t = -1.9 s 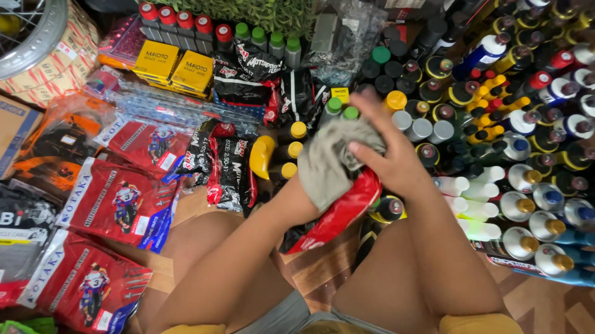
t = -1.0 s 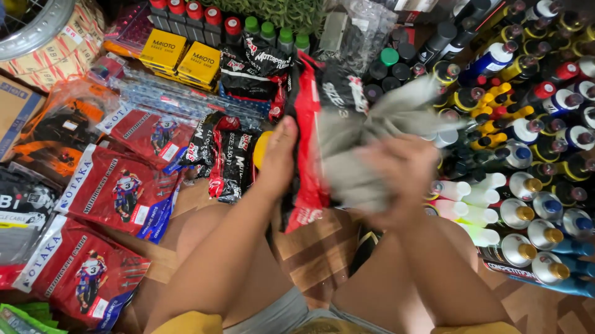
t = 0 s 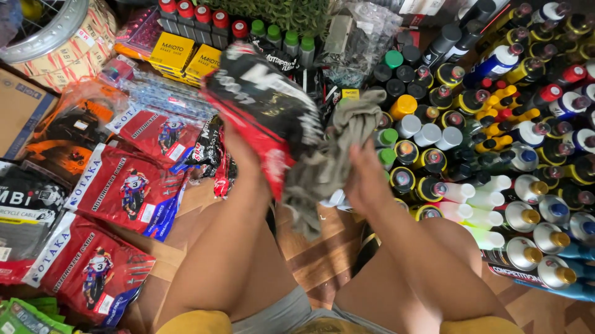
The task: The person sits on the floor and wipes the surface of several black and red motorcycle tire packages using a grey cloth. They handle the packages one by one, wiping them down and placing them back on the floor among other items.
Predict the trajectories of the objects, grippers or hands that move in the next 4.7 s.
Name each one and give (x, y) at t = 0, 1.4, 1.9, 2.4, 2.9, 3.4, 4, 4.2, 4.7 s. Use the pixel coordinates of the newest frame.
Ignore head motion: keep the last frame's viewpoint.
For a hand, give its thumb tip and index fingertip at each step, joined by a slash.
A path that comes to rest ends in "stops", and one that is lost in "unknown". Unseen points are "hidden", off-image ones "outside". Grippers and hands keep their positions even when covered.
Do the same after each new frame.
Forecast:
grey cloth: (333, 158) (414, 114) (337, 156) (426, 124) (408, 152) (413, 146) (358, 161) (335, 199) (395, 156)
black and red tire tube package: (265, 116) (367, 105) (321, 118) (351, 184) (334, 176) (354, 182) (280, 137) (298, 130) (216, 104)
left hand: (225, 111)/(251, 93) (301, 108)/(303, 94) (308, 121)/(322, 110) (341, 149)/(361, 148) (316, 132)/(350, 142) (363, 163)/(371, 155) (243, 124)/(275, 101) (260, 118)/(290, 98) (220, 86)/(176, 65)
right hand: (353, 146)/(348, 122) (356, 151)/(391, 106) (308, 204)/(335, 155) (397, 124)/(401, 115) (389, 154)/(414, 145) (425, 132)/(425, 118) (348, 168)/(340, 141) (361, 158)/(349, 148) (395, 156)/(396, 141)

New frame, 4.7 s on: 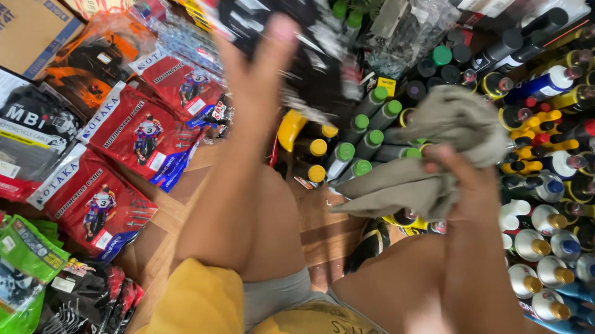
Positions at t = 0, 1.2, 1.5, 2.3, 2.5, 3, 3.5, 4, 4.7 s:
grey cloth: (442, 153) (385, 173) (393, 172) (400, 176) (397, 169) (416, 161) (406, 144) (394, 121) (417, 141)
black and red tire tube package: (293, 51) (286, 79) (286, 72) stops
black and red tire tube package: (292, 51) (292, 51) (292, 51) (294, 59) (292, 48) (265, 14) (394, 48) (379, 52) (410, 73)
left hand: (289, 36)/(244, 2) (289, 92)/(303, 93) (297, 102)/(305, 85) (294, 57)/(294, 49) (287, 58)/(288, 38) (250, 22)/(256, 15) (375, 54)/(404, 55) (364, 42)/(379, 42) (380, 70)/(386, 71)
right hand: (444, 153)/(447, 138) (388, 170)/(383, 160) (395, 179)/(385, 178) (407, 181)/(396, 177) (404, 173)/(392, 171) (455, 148)/(436, 137) unknown

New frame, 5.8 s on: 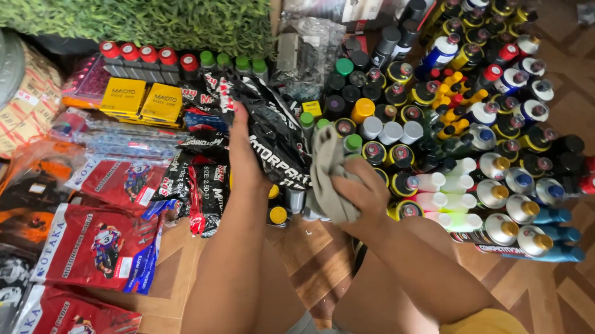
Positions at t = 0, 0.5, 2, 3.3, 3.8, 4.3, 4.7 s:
grey cloth: (330, 172) (351, 163) (392, 132) (395, 134) (385, 145) (374, 156) (364, 166)
black and red tire tube package: (270, 130) (321, 153) (323, 152) (339, 139) (357, 149) (340, 118) (318, 127)
left hand: (237, 108)/(247, 96) (308, 127)/(291, 106) (352, 166)/(321, 115) (346, 160)/(306, 108) (347, 166)/(330, 116) (282, 113)/(296, 102) (322, 126)/(294, 107)
right hand: (319, 187)/(330, 172) (326, 175)/(359, 120) (377, 122)/(383, 109) (413, 118)/(387, 108) (382, 127)/(357, 121) (371, 154)/(352, 132) (336, 160)/(361, 145)

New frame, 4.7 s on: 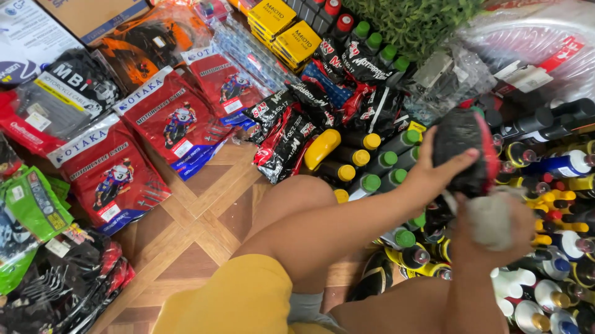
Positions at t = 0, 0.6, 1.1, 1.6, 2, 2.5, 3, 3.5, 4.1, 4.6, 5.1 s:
grey cloth: (490, 219) (513, 201) (473, 230) (540, 216) (535, 249) (546, 193) (502, 213) (546, 225) (513, 240) (522, 216) (429, 228)
black and red tire tube package: (463, 156) (461, 153) (456, 166) (506, 226) (510, 224) (482, 194) (463, 228) (488, 187) (494, 225) (495, 197) (439, 145)
left hand: (476, 158)/(446, 124) (445, 151)/(433, 119) (448, 168)/(433, 143) (490, 224)/(507, 184) (504, 211)/(509, 179) (476, 230)/(471, 164) (451, 246)/(467, 211) (474, 219)/(472, 161) (479, 254)/(486, 193) (490, 203)/(470, 168) (420, 127)/(413, 119)
right hand: (461, 195)/(504, 200) (505, 222)/(502, 188) (463, 234)/(490, 216) (571, 208)/(531, 179) (581, 212)/(548, 179) (526, 210)/(556, 190) (512, 211)/(507, 207) outside/(589, 214) (545, 213)/(535, 203) (524, 217)/(537, 204) (462, 202)/(461, 182)

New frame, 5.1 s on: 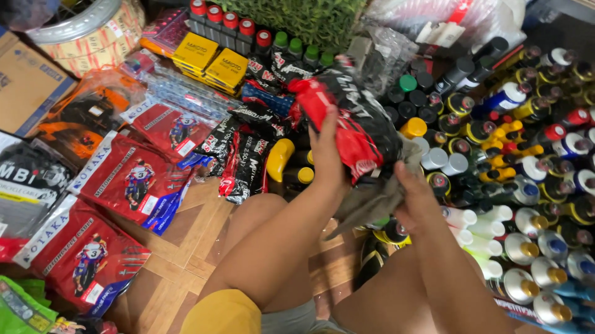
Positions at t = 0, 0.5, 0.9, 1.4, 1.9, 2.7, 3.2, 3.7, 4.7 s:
grey cloth: (381, 195) (395, 181) (424, 177) (408, 182) (414, 192) (416, 200) (421, 187) (446, 163) (416, 181)
black and red tire tube package: (351, 121) (416, 49) (314, 16) (261, 95) (262, 101) (272, 73) (284, 108) stops
black and red tire tube package: (293, 69) (293, 69) (293, 69) (293, 69) (293, 69) (293, 69) (296, 70) (324, 42) (390, 150)
left hand: (335, 110)/(332, 103) (308, 77)/(305, 71) (275, 71)/(274, 38) (267, 144)/(262, 118) (256, 135)/(265, 120) (277, 99)/(277, 88) (292, 97)/(292, 76) (297, 49)/(297, 26) (351, 117)/(373, 112)
right hand: (399, 163)/(397, 144) (409, 164)/(403, 158) (441, 167)/(429, 164) (421, 176)/(412, 176) (428, 185)/(415, 181) (428, 196)/(414, 194) (432, 187)/(420, 178) (490, 169)/(462, 143) (416, 157)/(439, 133)

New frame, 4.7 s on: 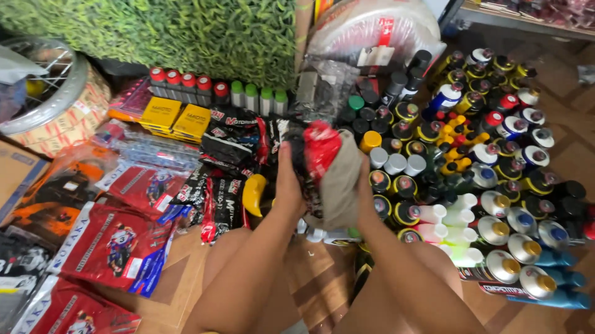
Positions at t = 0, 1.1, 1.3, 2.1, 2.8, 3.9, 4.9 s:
grey cloth: (340, 184) (388, 169) (396, 163) (393, 174) (385, 174) (408, 160) (359, 188)
black and red tire tube package: (311, 162) (330, 200) (328, 200) (324, 196) (319, 205) (322, 205) (305, 225)
left hand: (279, 143)/(301, 134) (324, 170)/(343, 176) (325, 170)/(342, 176) (316, 168)/(327, 178) (320, 180)/(328, 186) (317, 176)/(332, 185) (317, 192)/(323, 197)
right hand: (335, 164)/(347, 140) (379, 156)/(387, 144) (387, 152)/(398, 140) (398, 154)/(403, 142) (388, 178)/(395, 154) (408, 154)/(421, 137) (352, 186)/(373, 158)

